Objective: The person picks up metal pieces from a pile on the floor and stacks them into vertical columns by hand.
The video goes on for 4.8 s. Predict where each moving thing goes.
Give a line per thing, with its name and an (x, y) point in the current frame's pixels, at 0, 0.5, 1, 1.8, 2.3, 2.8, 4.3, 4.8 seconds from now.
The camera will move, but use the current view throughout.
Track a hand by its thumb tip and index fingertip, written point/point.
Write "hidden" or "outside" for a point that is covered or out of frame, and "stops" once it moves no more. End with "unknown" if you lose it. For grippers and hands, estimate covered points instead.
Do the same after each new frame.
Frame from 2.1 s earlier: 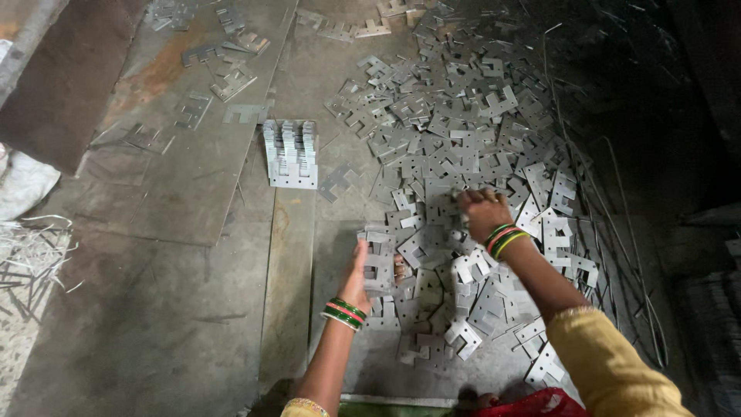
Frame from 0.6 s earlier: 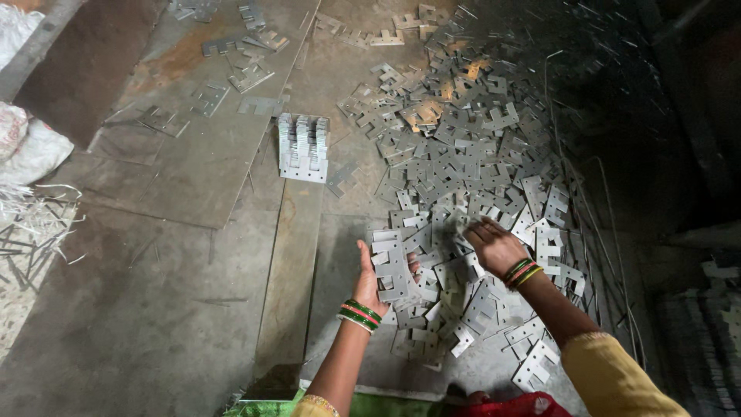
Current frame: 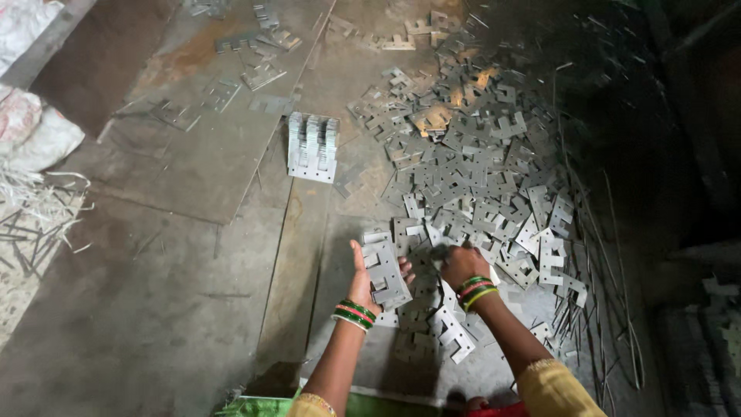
bunch of E-shaped metal plates: (384, 271) (383, 274) (383, 274) (371, 266) (362, 264) (363, 266) (387, 281) (387, 284)
left hand: (349, 242)/(394, 249) (355, 241)/(396, 255) (362, 245)/(398, 257) (335, 244)/(380, 248) (337, 242)/(372, 248) (336, 245)/(373, 252) (366, 252)/(400, 264) (376, 260)/(386, 260)
right hand: (444, 261)/(452, 257) (462, 258)/(452, 242) (458, 246)/(451, 238) (423, 252)/(411, 242) (421, 238)/(430, 235) (427, 243)/(433, 228) (481, 289)/(472, 266) (458, 325)/(470, 306)

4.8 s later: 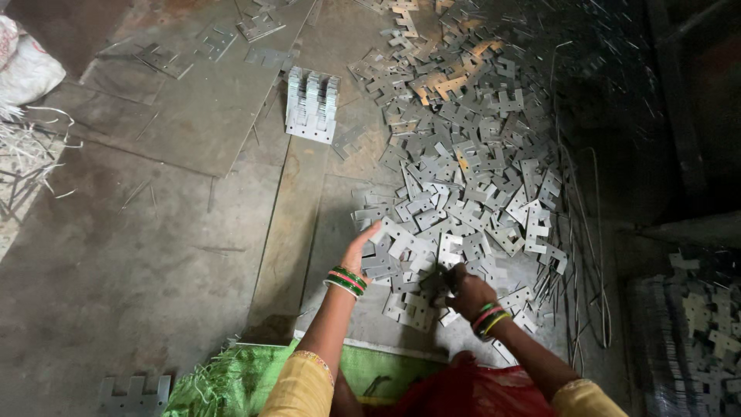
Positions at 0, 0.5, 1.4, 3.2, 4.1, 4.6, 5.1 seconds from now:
bunch of E-shaped metal plates: (382, 248) (382, 249) (354, 238) hidden (239, 212) (319, 246) (305, 252)
left hand: (372, 224)/(381, 225) (377, 232)/(383, 238) (341, 213)/(366, 222) unknown
right hand: (446, 290)/(458, 274) (446, 288)/(448, 278) (414, 252)/(415, 231) unknown

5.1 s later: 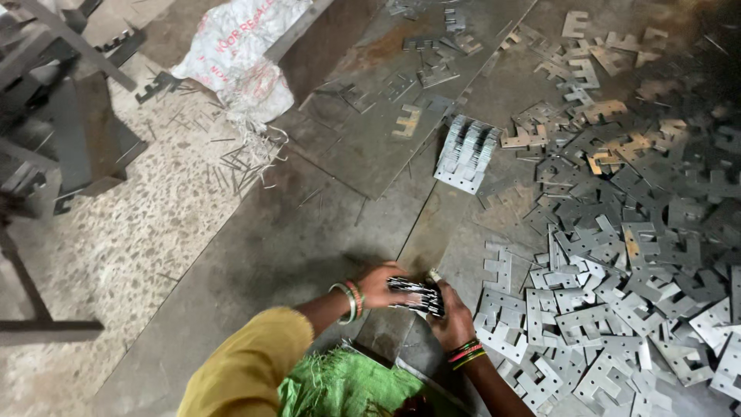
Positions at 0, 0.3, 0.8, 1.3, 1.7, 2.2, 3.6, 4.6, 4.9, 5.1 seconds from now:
bunch of E-shaped metal plates: (416, 295) (413, 288) (434, 276) (459, 129) (483, 132) stops
bunch of E-shaped metal plates: hidden hidden hidden hidden hidden (488, 180) (520, 265) (531, 296) (520, 293) (520, 291)
left hand: (410, 308)/(409, 285) (392, 251)/(405, 248) (422, 286)/(430, 259) (456, 162)/(463, 135) (517, 181)/(514, 172) (486, 184)/(479, 175) (522, 256)/(524, 238) (533, 265)/(546, 272) (527, 263)/(533, 270) (520, 257)/(523, 254)
right hand: (428, 314)/(436, 277) (418, 307)/(441, 261) (444, 306)/(461, 263) (538, 261)/(547, 239) (497, 254)/(512, 242) (489, 248)/(500, 235) (608, 305)/(604, 281) (595, 289)/(593, 276) (584, 294)/(605, 266) (587, 283)/(589, 272)

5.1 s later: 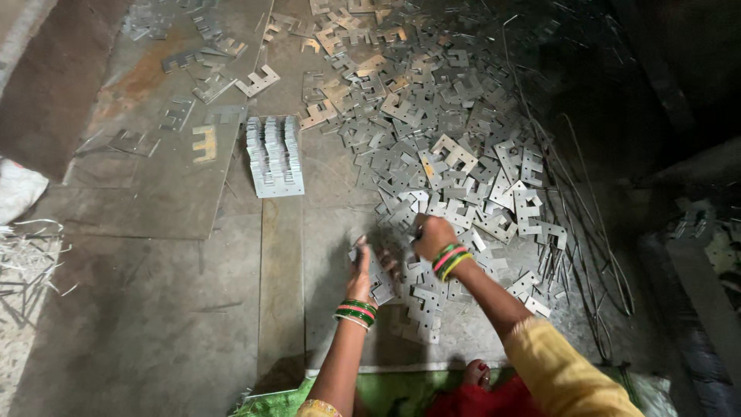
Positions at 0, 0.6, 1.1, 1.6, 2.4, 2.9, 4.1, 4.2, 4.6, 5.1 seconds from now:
bunch of E-shaped metal plates: (375, 275) (386, 271) (399, 275) (394, 277) (392, 273) (383, 274) (352, 271) (346, 271) stops
left hand: (361, 246)/(364, 239) (385, 255)/(375, 234) (399, 267)/(389, 240) (391, 255)/(394, 245) (382, 250)/(398, 251) (363, 246)/(392, 250) (311, 250)/(352, 243) (308, 247)/(349, 243) (315, 249)/(347, 249) (344, 264)/(348, 256)
right hand: (419, 240)/(417, 229) (463, 220)/(462, 213) (471, 260)/(449, 255) (455, 252)/(442, 237) (458, 230)/(459, 216) (453, 218)/(445, 202) (388, 251)/(390, 241) (391, 258)/(395, 245) (391, 249)/(384, 237) (388, 255)/(380, 241)

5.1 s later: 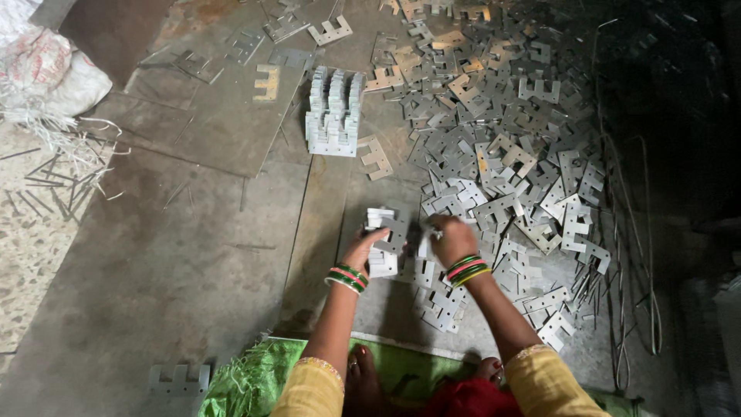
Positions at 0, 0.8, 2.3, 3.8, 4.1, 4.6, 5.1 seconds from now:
bunch of E-shaped metal plates: (383, 241) (371, 237) (376, 243) (407, 255) (408, 259) (414, 253) (413, 250)
left hand: (386, 231)/(389, 225) (358, 209)/(377, 216) (357, 219)/(382, 223) (400, 227)/(420, 243) (396, 223)/(425, 242) (407, 230)/(420, 234) (388, 220)/(415, 230)
right hand: (429, 233)/(424, 218) (413, 280)/(410, 248) (419, 265)/(423, 235) (464, 259)/(445, 244) (461, 267)/(483, 249) (470, 261)/(484, 250) (453, 232)/(459, 218)

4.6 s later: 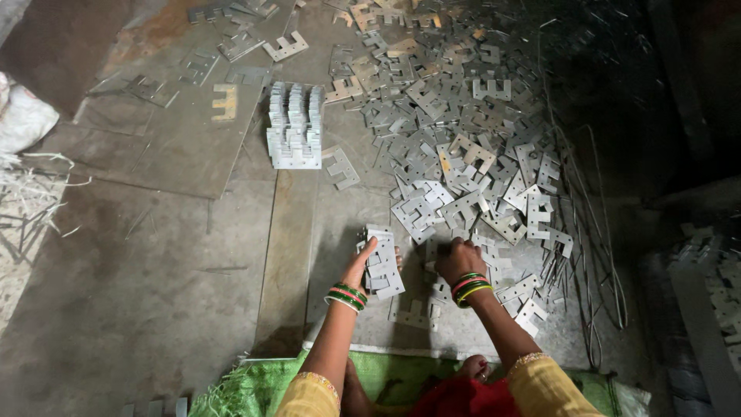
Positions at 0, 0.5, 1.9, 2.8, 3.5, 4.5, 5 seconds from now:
left hand: (373, 241)/(388, 243) (354, 232)/(383, 239) (347, 232)/(379, 240) (365, 238)/(382, 243) (361, 240)/(382, 247) (374, 281)/(378, 255) (378, 260)/(364, 235)
right hand: (440, 263)/(453, 251) (418, 237)/(423, 222) (405, 261)/(418, 245) (448, 227)/(440, 217) (425, 244)/(422, 227) (388, 280)/(399, 235) (384, 285)/(395, 248)

